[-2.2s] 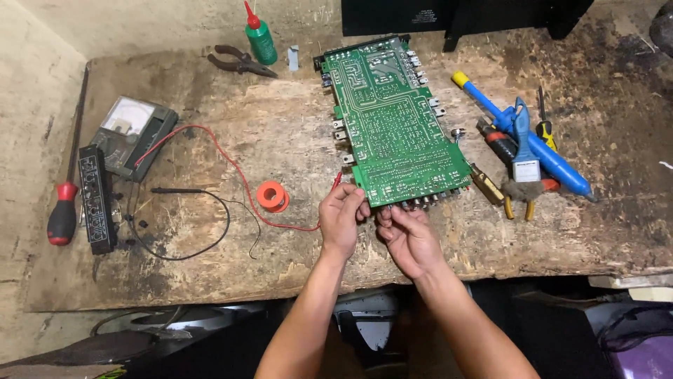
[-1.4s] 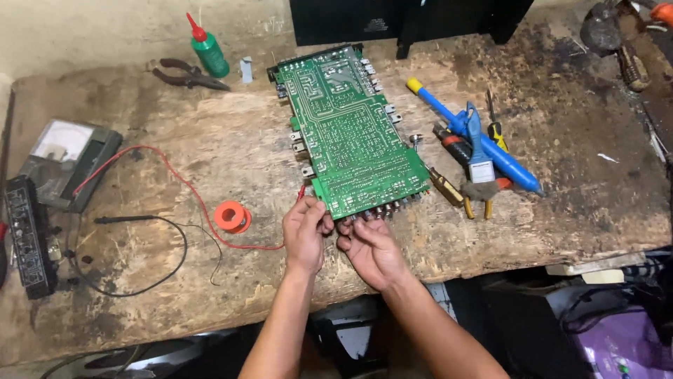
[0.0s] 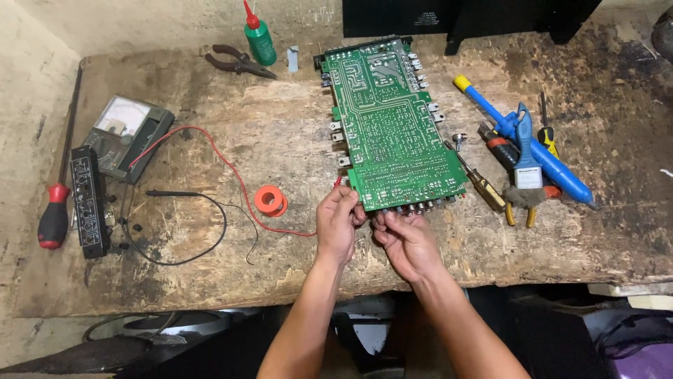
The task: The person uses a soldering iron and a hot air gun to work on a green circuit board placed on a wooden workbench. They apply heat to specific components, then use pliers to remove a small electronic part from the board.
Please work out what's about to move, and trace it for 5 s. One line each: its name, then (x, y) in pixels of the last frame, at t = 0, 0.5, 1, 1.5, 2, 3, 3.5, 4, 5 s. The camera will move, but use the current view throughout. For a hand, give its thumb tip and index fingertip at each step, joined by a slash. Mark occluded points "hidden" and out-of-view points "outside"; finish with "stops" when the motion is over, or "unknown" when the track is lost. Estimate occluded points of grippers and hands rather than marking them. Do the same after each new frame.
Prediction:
small metal potentiometer: hidden hidden hidden hidden hidden (391, 225) (434, 141) (391, 104) (385, 105)
blue-handled paintbrush: (527, 167) (527, 167) (527, 167) (527, 167) (527, 167) (527, 167) (527, 167) (539, 157) (565, 134)
left hand: (355, 192)/(357, 198) (353, 191)/(356, 197) (352, 191)/(355, 197) (352, 190)/(354, 195) (353, 192)/(355, 196) (347, 189)/(350, 195) (365, 165)/(344, 147) (400, 115)/(394, 98) (393, 114)/(382, 100)
right hand: (386, 218)/(386, 214) (386, 217)/(385, 214) (383, 218)/(383, 215) (382, 217)/(383, 212) (384, 219)/(385, 212) (392, 239)/(390, 218) (437, 155)/(434, 118) (499, 103)/(499, 84) (497, 126)/(516, 125)

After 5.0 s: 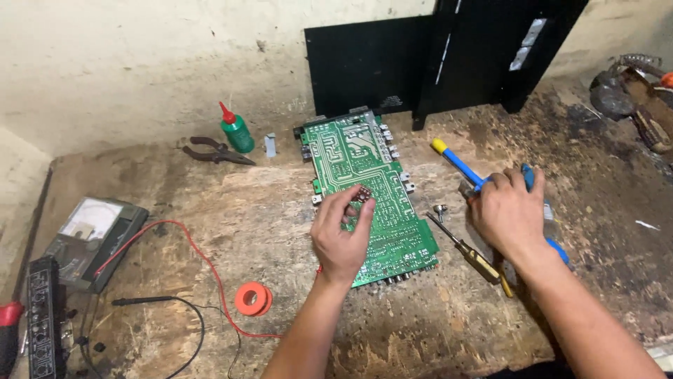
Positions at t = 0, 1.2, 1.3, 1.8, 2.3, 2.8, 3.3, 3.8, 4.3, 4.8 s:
small metal potentiometer: (363, 195) (387, 205) (394, 209) (396, 208) (396, 208) (389, 207) (394, 208) (397, 211) stops
left hand: (372, 204)/(360, 190) (392, 213)/(380, 200) (396, 217)/(385, 204) (399, 215)/(389, 205) (398, 216)/(389, 206) (393, 215)/(385, 205) (397, 217)/(388, 207) (400, 220)/(392, 206) (400, 220)/(392, 207) (405, 223)/(396, 211)
right hand: (473, 198)/(490, 195) (421, 209)/(415, 201) (420, 209)/(415, 204) stops

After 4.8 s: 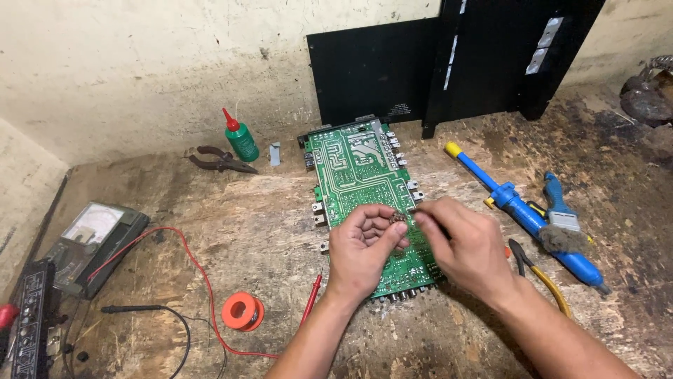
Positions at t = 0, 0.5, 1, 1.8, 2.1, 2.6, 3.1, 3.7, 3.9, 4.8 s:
orange and black utility knife: (435, 223) (432, 223) (473, 199) (437, 226) (434, 228) (439, 227) (436, 230) (440, 226) (441, 231) (440, 223)
right hand: (419, 218)/(415, 214) (416, 218)/(411, 216) (450, 192)/(448, 192) (417, 220)/(412, 216) (420, 218)/(417, 216) (416, 220)/(411, 217) (416, 221)/(409, 220) (420, 219)/(414, 219) (417, 219)/(412, 218) (416, 220)/(408, 215)

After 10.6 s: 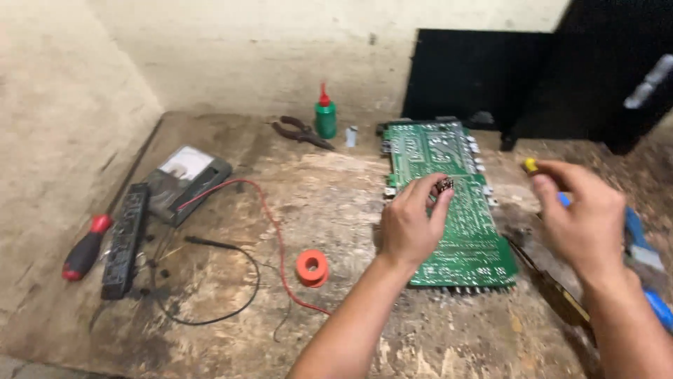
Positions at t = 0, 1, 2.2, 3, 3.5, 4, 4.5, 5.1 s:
brown-handled long-nose pliers: (303, 134) (297, 133) (544, 198) (503, 206) (503, 206) (494, 206) (601, 194) (606, 202)
left hand: (449, 193)/(445, 177) (455, 201)/(450, 186) (441, 183)/(439, 170) (445, 187)/(441, 170) (444, 187)/(440, 171) (436, 186)/(434, 172) (440, 188)/(436, 173) (437, 186)/(431, 171)
right hand: (534, 180)/(530, 168) (321, 130)/(328, 126) (502, 218)/(518, 185) (485, 222)/(496, 227) (483, 222)/(496, 229) (485, 221)/(493, 228) (567, 206)/(586, 215) (562, 246)/(568, 240)

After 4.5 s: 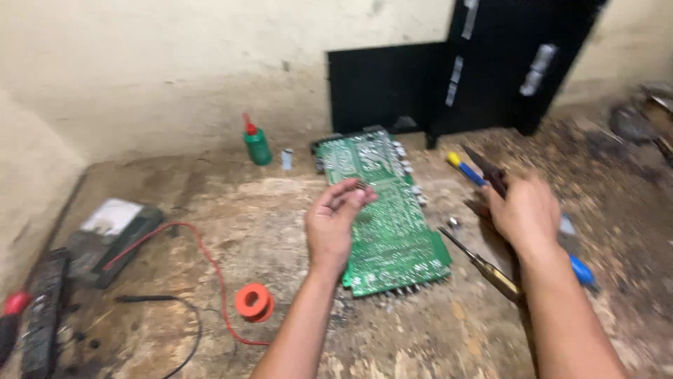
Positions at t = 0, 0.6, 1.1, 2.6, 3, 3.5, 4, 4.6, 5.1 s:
small metal potentiometer: (362, 185) (358, 188) (383, 198) (401, 208) stops
brown-handled long-nose pliers: (494, 177) (499, 184) (508, 183) stops
orange and black utility knife: (484, 213) (484, 213) (435, 204) (481, 173) (436, 212) stops
left hand: (362, 197)/(358, 183) (359, 195)/(352, 182) (385, 205)/(377, 191) (401, 217)/(395, 203) stops
right hand: (484, 190)/(502, 195) (490, 228)/(496, 220) (424, 202)/(420, 187) (457, 181)/(455, 170) (418, 206)/(411, 201) stops

